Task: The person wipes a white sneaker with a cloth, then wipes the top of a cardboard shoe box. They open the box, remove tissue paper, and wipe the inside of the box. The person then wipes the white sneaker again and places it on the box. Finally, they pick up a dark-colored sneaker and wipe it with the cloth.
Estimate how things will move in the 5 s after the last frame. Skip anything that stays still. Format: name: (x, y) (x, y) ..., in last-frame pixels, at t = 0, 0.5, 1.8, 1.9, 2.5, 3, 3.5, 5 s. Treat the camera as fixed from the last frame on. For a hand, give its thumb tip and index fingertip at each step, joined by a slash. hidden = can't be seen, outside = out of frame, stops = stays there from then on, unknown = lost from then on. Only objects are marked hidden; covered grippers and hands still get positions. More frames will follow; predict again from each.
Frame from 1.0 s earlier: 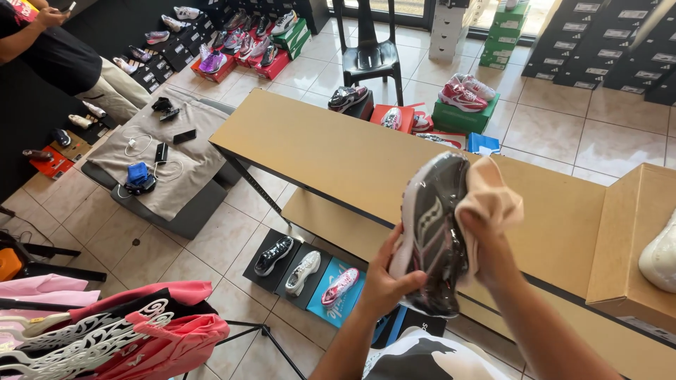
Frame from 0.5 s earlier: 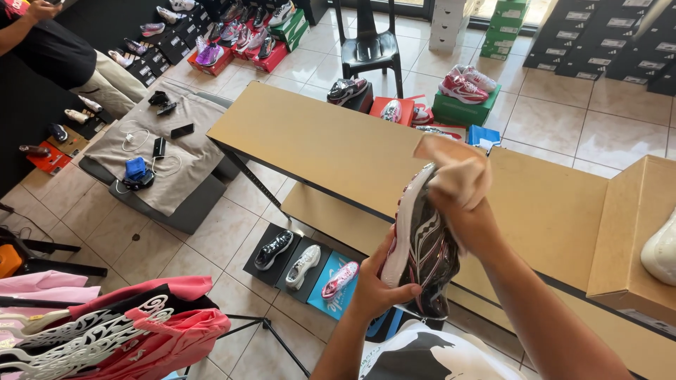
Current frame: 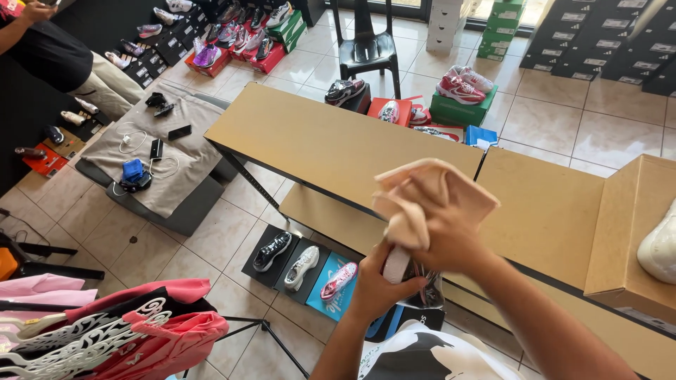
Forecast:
dark sneaker with red sole in plastic wrap: (417, 269) (409, 217) (365, 178) (358, 170) (414, 216) (425, 237) (401, 225) (449, 203)
peach cleaning cloth: (428, 195) (453, 203) (410, 215) (404, 229) (466, 239) (468, 257) (427, 279) (488, 263)
left hand: (421, 283)/(403, 244) (408, 269)/(384, 217) (402, 242)/(346, 201) (394, 241)/(339, 205) (392, 251)/(387, 207) (390, 253)/(384, 208) (386, 278)/(385, 235) (453, 253)/(416, 185)
right hand: (404, 239)/(393, 215) (449, 202)/(420, 196) (399, 260)/(392, 243) (388, 278)/(386, 225) (449, 259)/(437, 234) (457, 251)/(439, 234) (406, 324)/(382, 268) (459, 275)/(467, 251)

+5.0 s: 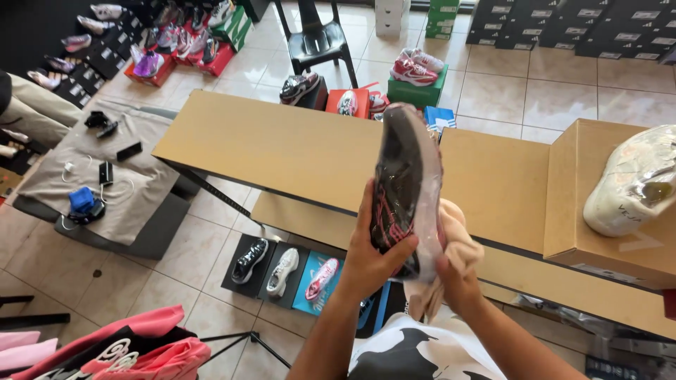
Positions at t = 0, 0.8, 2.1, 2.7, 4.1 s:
dark sneaker with red sole in plastic wrap: (409, 192) (402, 218) (372, 194) (398, 228) (387, 195)
peach cleaning cloth: (454, 248) (432, 238) (417, 275) (430, 193) (404, 274)
left hand: (419, 243)/(374, 179) (378, 253)/(378, 209) (386, 247)/(351, 212) (391, 264)/(387, 224) (369, 205)/(360, 179)
right hand: (427, 265)/(433, 239) (411, 278)/(415, 213) (394, 331)/(395, 266) (407, 213)/(405, 196) (404, 260)/(399, 269)

